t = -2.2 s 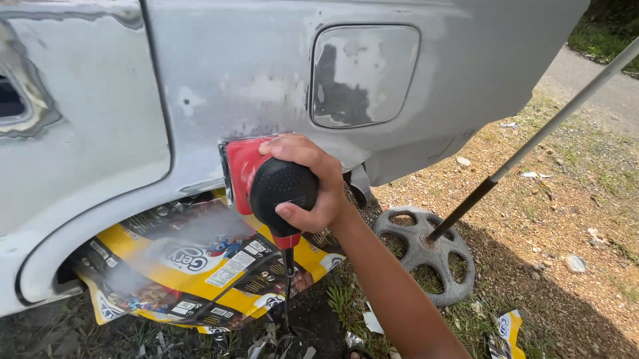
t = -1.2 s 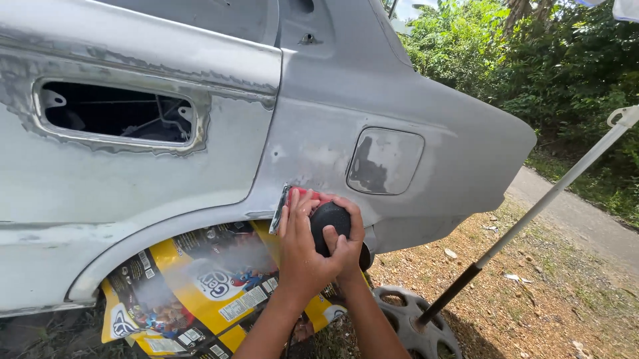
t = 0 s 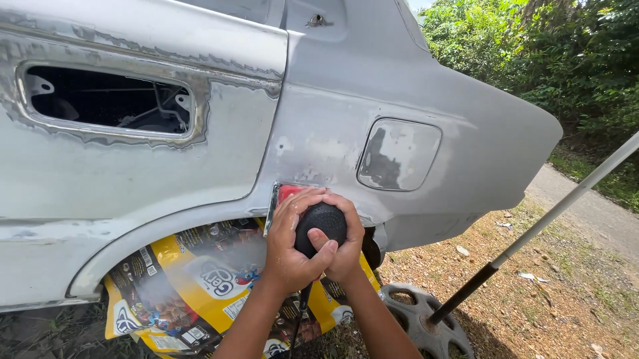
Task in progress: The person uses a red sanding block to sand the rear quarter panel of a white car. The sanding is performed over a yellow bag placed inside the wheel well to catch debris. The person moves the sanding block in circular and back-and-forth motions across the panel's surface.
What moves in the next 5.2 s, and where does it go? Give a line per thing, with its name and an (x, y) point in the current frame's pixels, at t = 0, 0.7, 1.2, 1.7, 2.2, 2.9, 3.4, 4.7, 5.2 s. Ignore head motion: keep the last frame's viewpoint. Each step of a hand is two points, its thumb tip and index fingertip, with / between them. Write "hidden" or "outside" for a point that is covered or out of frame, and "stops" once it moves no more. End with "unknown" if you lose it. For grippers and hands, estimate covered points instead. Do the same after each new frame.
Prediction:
red and black electric palm sander: (310, 219) (296, 222) (300, 224) (320, 221) (291, 222) (295, 218) (285, 218) (292, 216) (293, 218)
left hand: (336, 241)/(322, 197) (321, 242)/(305, 200) (325, 248)/(310, 204) (352, 245)/(337, 201) (314, 245)/(302, 200) (319, 237)/(306, 194) (310, 238)/(299, 194) (318, 236)/(306, 195) (320, 238)/(307, 198)
right hand: (315, 229)/(328, 197) (302, 231)/(315, 197) (302, 237)/(318, 203) (329, 232)/(340, 203) (294, 234)/(311, 199) (304, 227)/(317, 195) (298, 228)/(312, 195) (305, 222)/(316, 194) (304, 226)/(317, 196)

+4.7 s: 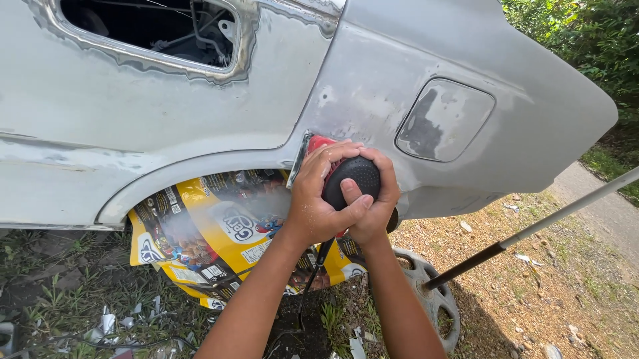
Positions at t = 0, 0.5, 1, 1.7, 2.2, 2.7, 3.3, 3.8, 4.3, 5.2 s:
red and black electric palm sander: (339, 173) (341, 175) (360, 187) (314, 200) (298, 206) (300, 208) (303, 206) (283, 210) (312, 193) (273, 205)
left hand: (372, 198)/(360, 152) (372, 200)/(361, 156) (390, 215)/(379, 168) (333, 243)/(328, 191) (313, 253)/(304, 199) (319, 255)/(306, 202) (321, 252)/(309, 197) (301, 255)/(289, 200) (336, 229)/(331, 179) (288, 251)/(281, 198)
right hand: (350, 181)/(364, 152) (349, 185)/(365, 155) (366, 199)/(379, 171) (305, 224)/(323, 192) (282, 232)/(300, 202) (287, 233)/(302, 203) (292, 230)/(306, 198) (273, 232)/(287, 200) (317, 211)/(334, 179) (260, 233)/(278, 200)

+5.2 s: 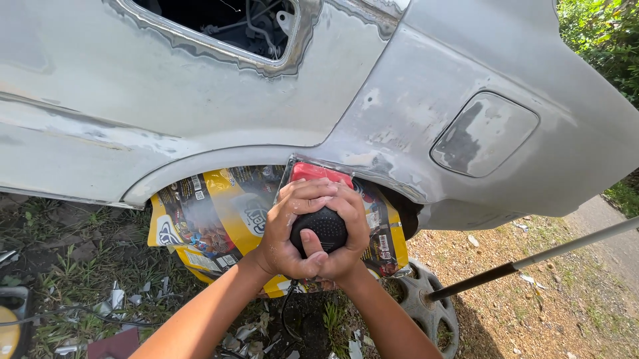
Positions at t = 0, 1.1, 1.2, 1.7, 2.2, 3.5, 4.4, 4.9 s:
red and black electric palm sander: (319, 206) (328, 202) (322, 203) (346, 199) (333, 195) (326, 199) (348, 201) (303, 198)
left hand: (333, 255)/(330, 200) (342, 249)/(341, 197) (336, 251)/(335, 198) (361, 243)/(363, 196) (346, 240)/(347, 190) (338, 249)/(333, 196) (363, 247)/(364, 201) (307, 256)/(303, 206)
right hand: (304, 233)/(324, 202) (317, 229)/(339, 200) (309, 229)/(331, 201) (340, 225)/(364, 197) (321, 222)/(345, 195) (308, 226)/(331, 199) (338, 229)/(359, 205) (280, 233)/(301, 206)

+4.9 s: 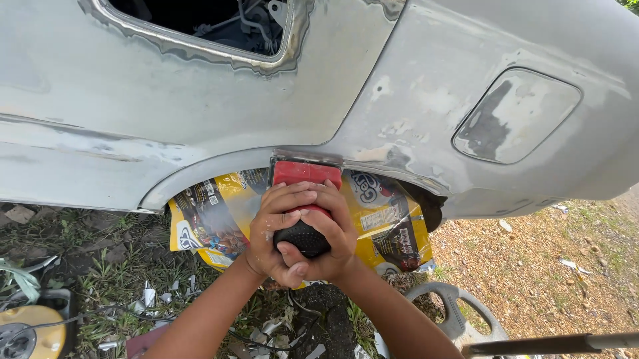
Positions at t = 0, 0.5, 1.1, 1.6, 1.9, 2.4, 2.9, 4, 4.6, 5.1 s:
red and black electric palm sander: (305, 204) (351, 205) (301, 199) (344, 202) (350, 198) (303, 200) (344, 191) (328, 193) (308, 200) (305, 195)
left hand: (312, 267)/(305, 214) (363, 257)/(369, 212) (308, 267)/(303, 214) (353, 268)/(355, 215) (359, 263)/(364, 212) (300, 269)/(305, 218) (362, 226)/(364, 202) (334, 231)/(348, 215) (310, 238)/(326, 217) (294, 233)/(317, 216)
right hand: (281, 245)/(302, 214) (344, 240)/(367, 211) (279, 243)/(302, 214) (329, 237)/(355, 213) (336, 233)/(364, 211) (286, 238)/(305, 217) (332, 223)/(363, 205) (320, 219)/(346, 214) (309, 232)/(326, 219) (296, 228)/(314, 216)

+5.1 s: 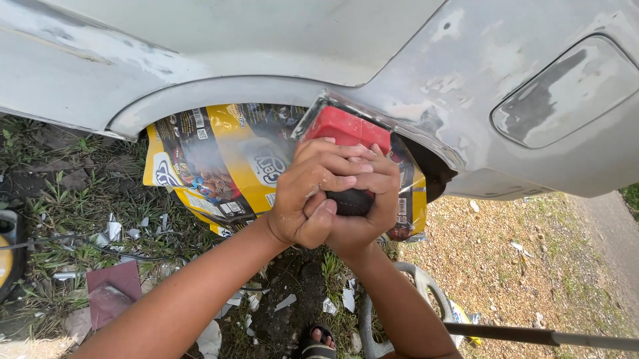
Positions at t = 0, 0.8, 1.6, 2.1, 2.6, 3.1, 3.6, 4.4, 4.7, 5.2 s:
red and black electric palm sander: (346, 156) (344, 158) (333, 154) (386, 165) (337, 155) (403, 163) (361, 153) (378, 154) (342, 151) (389, 161)
left hand: (332, 202)/(358, 184) (330, 204)/(359, 184) (315, 205)/(344, 183) (381, 211)/(409, 193) (316, 206)/(337, 184) (401, 212)/(423, 196) (352, 211)/(375, 185) (380, 210)/(405, 189) (331, 212)/(355, 184) (398, 212)/(419, 191)
right hand: (328, 194)/(348, 182) (328, 195)/(348, 184) (310, 197)/(336, 180) (373, 205)/(393, 191) (307, 187)/(333, 184) (385, 203)/(409, 192) (338, 198)/(365, 181) (371, 196)/(396, 182) (322, 201)/(348, 180) (385, 197)/(406, 186)

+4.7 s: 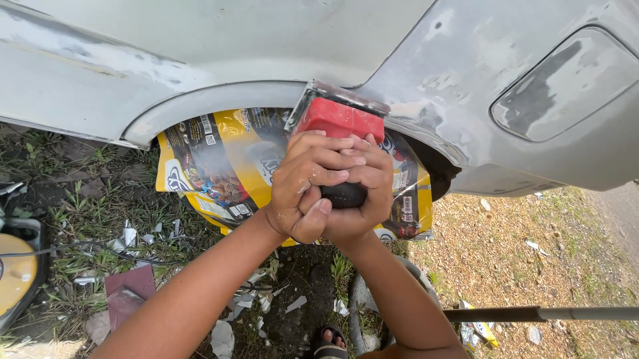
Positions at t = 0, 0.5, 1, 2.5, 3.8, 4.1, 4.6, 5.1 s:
red and black electric palm sander: (338, 147) (385, 156) (368, 146) (509, 167) (450, 170) (426, 161) (395, 154) (381, 154)
left hand: (329, 203)/(351, 177) (393, 203)/(413, 183) (376, 194)/(397, 173) (531, 205)/(548, 189) (463, 214)/(473, 213) (438, 209)/(445, 206) (389, 201)/(399, 200) (365, 200)/(381, 199)
right hand: (321, 194)/(347, 175) (382, 191)/(403, 180) (365, 180)/(391, 173) (527, 189)/(529, 188) (455, 200)/(469, 200) (425, 190)/(439, 192) (386, 188)/(397, 186) (361, 182)/(380, 185)

